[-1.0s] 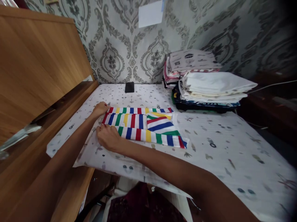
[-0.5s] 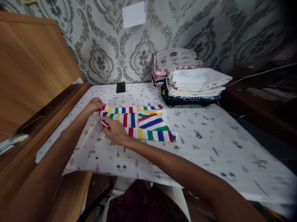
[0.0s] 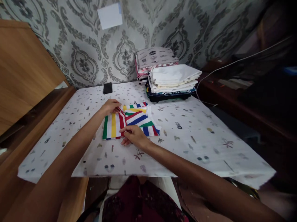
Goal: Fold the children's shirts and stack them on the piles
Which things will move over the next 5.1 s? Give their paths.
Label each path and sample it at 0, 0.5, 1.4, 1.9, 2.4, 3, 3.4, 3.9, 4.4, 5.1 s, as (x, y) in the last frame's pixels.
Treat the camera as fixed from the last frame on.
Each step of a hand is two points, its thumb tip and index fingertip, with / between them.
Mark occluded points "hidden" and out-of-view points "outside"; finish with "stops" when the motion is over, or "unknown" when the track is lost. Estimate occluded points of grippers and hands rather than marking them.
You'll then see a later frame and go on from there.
left hand: (123, 104)/(120, 105) (125, 116)/(124, 109) (111, 109)/(110, 108) (113, 108)/(110, 108) (105, 104)/(104, 107) (110, 108)/(108, 108) (108, 114)/(111, 108) (108, 121)/(108, 121) (102, 139)/(107, 138) (113, 117)/(107, 116)
right hand: (123, 134)/(118, 132) (124, 131)/(120, 131) (113, 118)/(116, 110) (113, 118)/(116, 110) (113, 118)/(116, 110) (113, 118)/(115, 111) (112, 119)/(114, 111) (113, 119)/(115, 111) (113, 119)/(115, 111) (119, 107)/(115, 111)

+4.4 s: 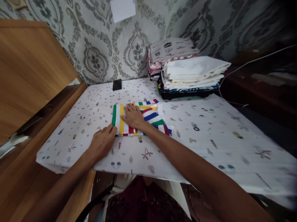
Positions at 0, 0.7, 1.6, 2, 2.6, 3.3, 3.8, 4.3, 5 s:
multicolored striped children's shirt: (141, 119) (139, 119) (154, 115) (151, 117) (153, 118) (153, 117) (152, 118) (152, 120) (155, 122)
left hand: (109, 135)/(114, 134) (121, 113)/(115, 111) (163, 123)/(159, 111) (145, 108)/(150, 106) (144, 98)/(142, 100) (146, 130)/(144, 127) (139, 134)/(140, 130) (153, 106)/(152, 104) (159, 107)/(162, 102)
right hand: (121, 115)/(124, 107) (128, 103)/(123, 107) (161, 105)/(157, 99) (149, 109)/(146, 104) (142, 112)/(147, 102) (142, 111)/(146, 104) (142, 112)/(145, 104) (140, 115)/(147, 102) (138, 136)/(137, 122)

